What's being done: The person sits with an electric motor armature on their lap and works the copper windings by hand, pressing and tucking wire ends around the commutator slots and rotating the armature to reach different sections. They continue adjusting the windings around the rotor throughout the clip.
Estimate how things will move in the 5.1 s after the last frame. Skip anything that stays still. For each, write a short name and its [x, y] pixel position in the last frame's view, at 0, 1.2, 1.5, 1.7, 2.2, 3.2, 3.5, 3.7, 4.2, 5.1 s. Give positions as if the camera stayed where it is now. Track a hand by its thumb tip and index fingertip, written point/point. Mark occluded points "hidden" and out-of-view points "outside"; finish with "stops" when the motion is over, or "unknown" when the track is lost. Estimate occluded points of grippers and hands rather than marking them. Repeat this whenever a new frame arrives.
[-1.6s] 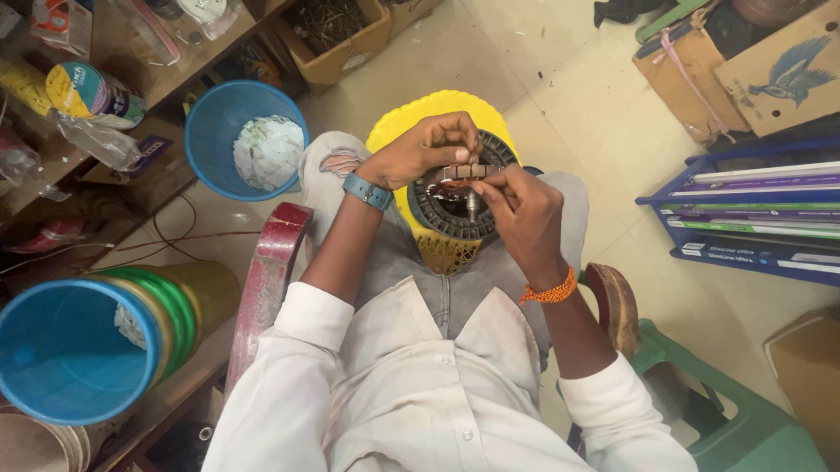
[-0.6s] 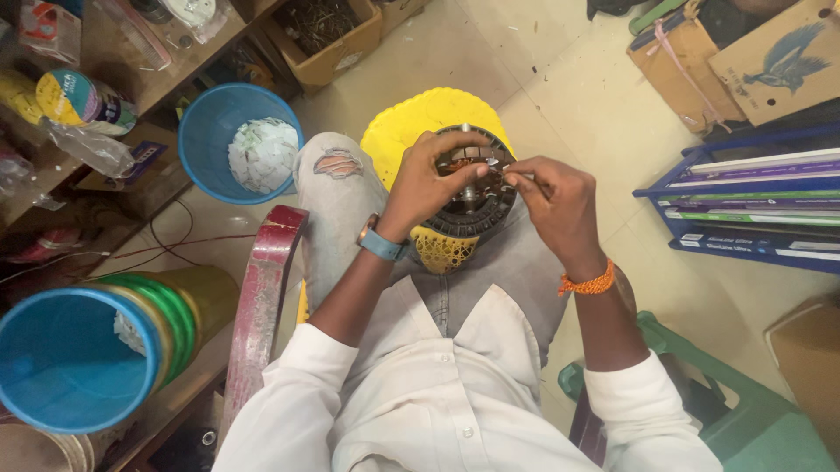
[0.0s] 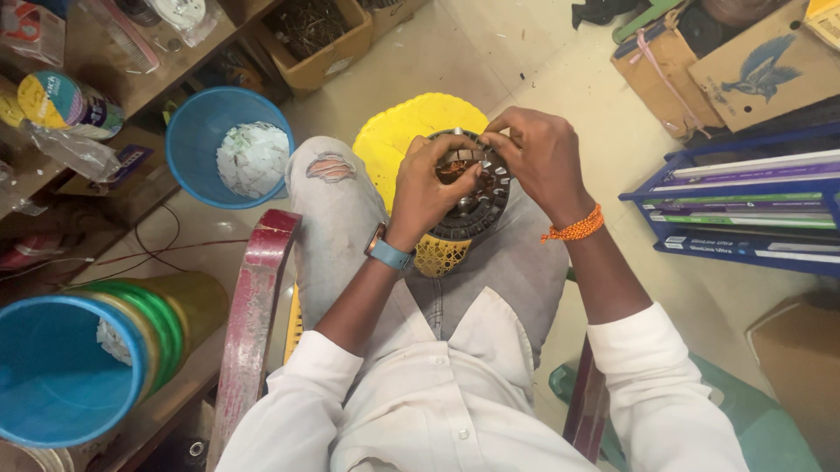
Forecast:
left hand: [477, 173]/[469, 150] [457, 141]/[460, 133] [456, 154]/[459, 136] [448, 151]/[455, 134] [474, 168]/[474, 147] [453, 136]/[459, 105] [460, 145]/[466, 138] [459, 142]/[464, 135] [460, 167]/[459, 136] [457, 139]/[460, 111]
right hand: [485, 136]/[494, 130] [499, 179]/[508, 184] [488, 191]/[498, 195] [470, 202]/[480, 206] [512, 174]/[521, 181] [464, 132]/[482, 121] [456, 167]/[470, 160] [463, 181]/[479, 183] [483, 193]/[490, 194] [467, 137]/[485, 125]

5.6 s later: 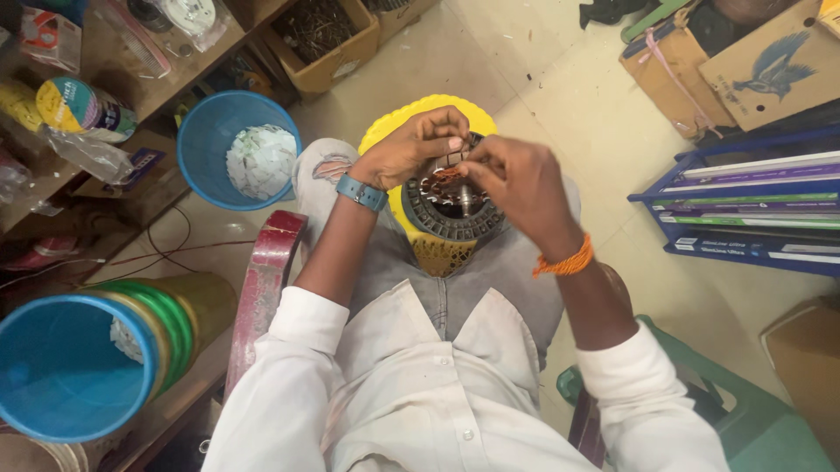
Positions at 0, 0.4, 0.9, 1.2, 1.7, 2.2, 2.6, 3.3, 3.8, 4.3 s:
left hand: [468, 144]/[470, 136] [462, 148]/[462, 142] [482, 173]/[476, 153] [482, 174]/[476, 157] [467, 136]/[472, 98] [470, 143]/[471, 134] [474, 171]/[479, 136] [470, 149]/[476, 135] [463, 140]/[472, 105] [467, 140]/[468, 133]
right hand: [464, 166]/[475, 161] [486, 185]/[493, 189] [522, 161]/[527, 160] [504, 133]/[515, 129] [474, 133]/[492, 122] [475, 178]/[486, 183] [509, 182]/[515, 182] [483, 141]/[500, 133] [469, 155]/[485, 149] [483, 188]/[491, 189]

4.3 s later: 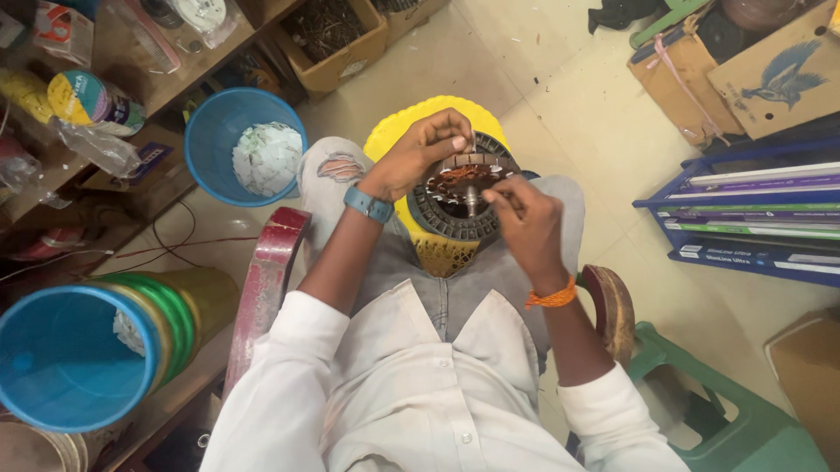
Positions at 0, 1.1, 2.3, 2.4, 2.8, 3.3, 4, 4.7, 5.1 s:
left hand: [472, 141]/[473, 135] [450, 117]/[472, 108] [471, 151]/[469, 148] [471, 155]/[468, 153] [469, 144]/[469, 139] [486, 169]/[483, 149] [458, 130]/[468, 101] [467, 145]/[470, 139] [473, 170]/[470, 149]
right hand: [487, 190]/[495, 191] [482, 139]/[492, 128] [469, 180]/[479, 181] [467, 187]/[477, 190] [468, 197]/[474, 196] [518, 166]/[523, 164] [468, 136]/[481, 121] [469, 188]/[478, 188] [519, 163]/[529, 164]

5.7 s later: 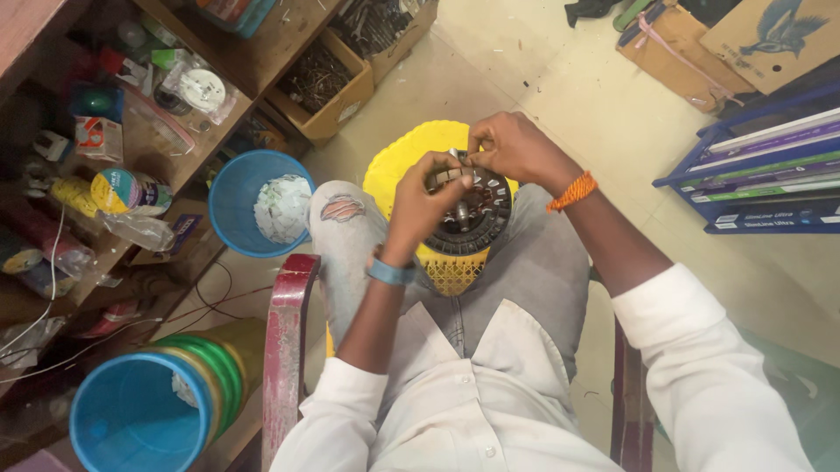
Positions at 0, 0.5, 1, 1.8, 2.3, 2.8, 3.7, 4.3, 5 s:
left hand: [471, 178]/[461, 165] [454, 156]/[448, 109] [457, 159]/[464, 148] [474, 184]/[468, 166] [457, 153]/[458, 116] [463, 161]/[466, 150] [480, 181]/[471, 165] [462, 148]/[465, 117] [461, 157]/[463, 146]
right hand: [471, 162]/[477, 154] [460, 152]/[467, 145] [463, 207]/[473, 203] [477, 156]/[491, 148] [460, 152]/[466, 144] [463, 199]/[475, 195] [517, 155]/[519, 154] [459, 148]/[465, 138] [474, 206]/[482, 207]

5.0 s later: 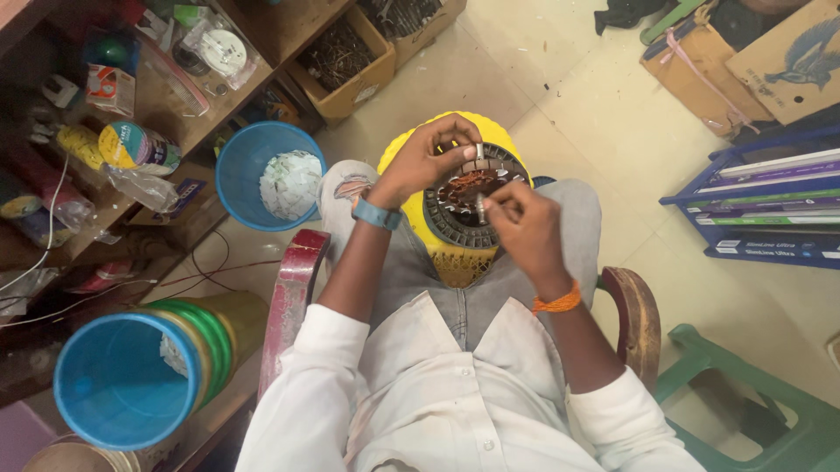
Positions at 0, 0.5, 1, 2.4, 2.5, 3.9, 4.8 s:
left hand: [479, 151]/[482, 140] [498, 179]/[494, 158] [500, 174]/[480, 143] [499, 181]/[493, 161] [497, 178]/[495, 157] [484, 161]/[490, 136] [479, 158]/[480, 152]
right hand: [486, 202]/[494, 204] [533, 152]/[539, 148] [503, 139]/[514, 135] [516, 200]/[514, 194] [511, 204]/[509, 198] [500, 154]/[508, 146] [476, 208]/[484, 209]

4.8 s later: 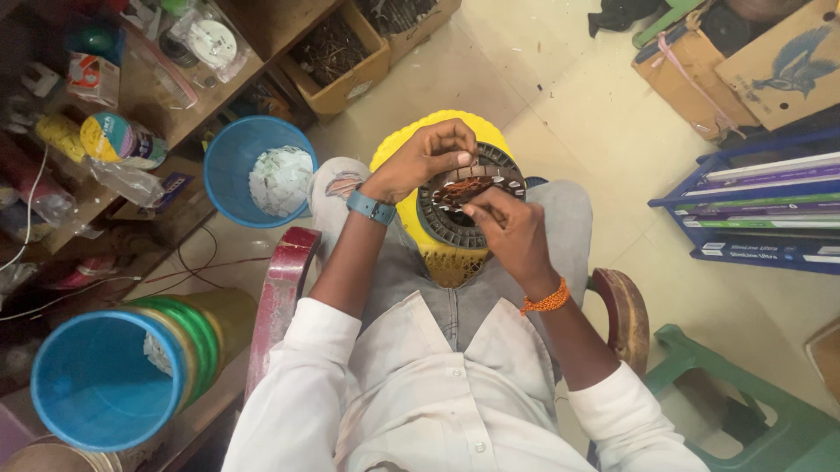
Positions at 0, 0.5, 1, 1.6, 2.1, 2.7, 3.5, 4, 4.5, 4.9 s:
left hand: [473, 157]/[474, 151] [491, 184]/[482, 160] [488, 172]/[482, 152] [478, 158]/[488, 142] [483, 187]/[487, 154] [489, 181]/[479, 158] [470, 159]/[475, 151] [489, 185]/[486, 157] stops
right hand: [469, 208]/[477, 209] [514, 172]/[520, 170] [489, 153]/[505, 143] [479, 180]/[489, 177] [523, 190]/[530, 193] [494, 145]/[506, 141] [477, 195]/[490, 195] [539, 183]/[539, 181] [501, 138]/[507, 135] [530, 144]/[538, 141]

